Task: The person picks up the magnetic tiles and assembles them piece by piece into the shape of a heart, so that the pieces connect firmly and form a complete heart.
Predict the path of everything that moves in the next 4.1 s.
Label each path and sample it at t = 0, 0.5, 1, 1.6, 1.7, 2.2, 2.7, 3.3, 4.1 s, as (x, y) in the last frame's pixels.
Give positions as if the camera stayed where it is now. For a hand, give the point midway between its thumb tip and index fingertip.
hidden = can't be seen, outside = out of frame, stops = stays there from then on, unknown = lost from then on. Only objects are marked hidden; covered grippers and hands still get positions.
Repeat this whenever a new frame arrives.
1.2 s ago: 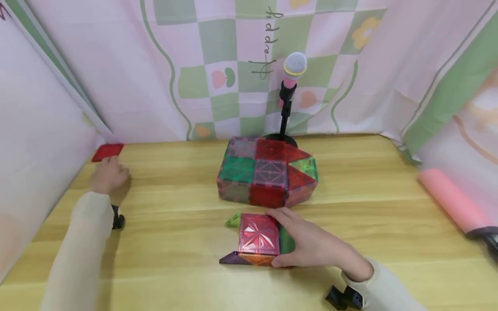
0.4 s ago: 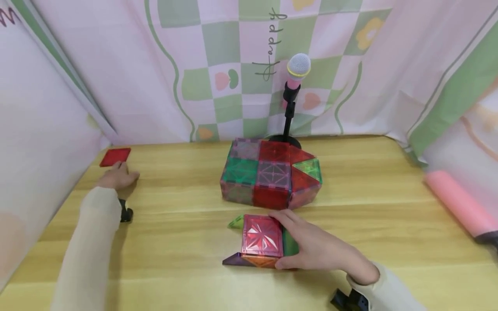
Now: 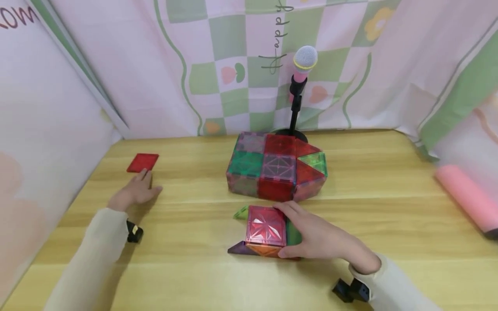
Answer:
red square magnetic tile: (143, 162) (157, 172) (160, 173) (191, 202) (203, 209) (237, 231) (234, 228) (234, 229) (229, 236)
left hand: (166, 178) (168, 175) (169, 181) (202, 204) (212, 209) (249, 227) (247, 225) (252, 228) (246, 234)
right hand: (283, 226) (283, 226) (282, 227) (283, 226) (283, 226) (284, 227) (283, 227) (284, 228) (297, 221)

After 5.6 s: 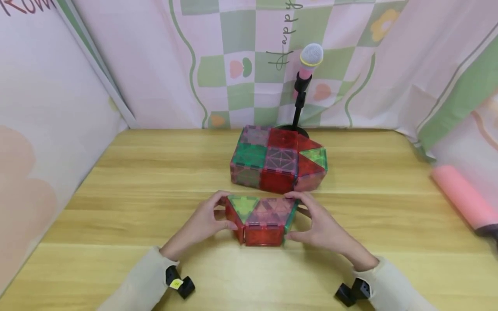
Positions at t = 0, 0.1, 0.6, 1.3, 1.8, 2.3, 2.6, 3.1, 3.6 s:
red square magnetic tile: (234, 220) (235, 215) (235, 193) (237, 193) (240, 201) (264, 217) (264, 217) (280, 215) (308, 194)
small trapezoid magnetic tile assembly: (264, 219) (264, 215) (262, 193) (263, 190) (266, 196) (282, 197) (283, 196) (291, 190) (304, 166)
large multicolored magnetic tile assembly: (279, 159) (279, 159) (279, 159) (279, 157) (278, 159) (257, 161) (259, 162) (257, 167) (259, 175)
left hand: (247, 210) (247, 205) (247, 186) (252, 160) (252, 169) (250, 178) (232, 153) (235, 164) (237, 179)
right hand: (297, 215) (297, 211) (292, 195) (292, 189) (295, 190) (314, 184) (308, 197) (311, 190) unknown

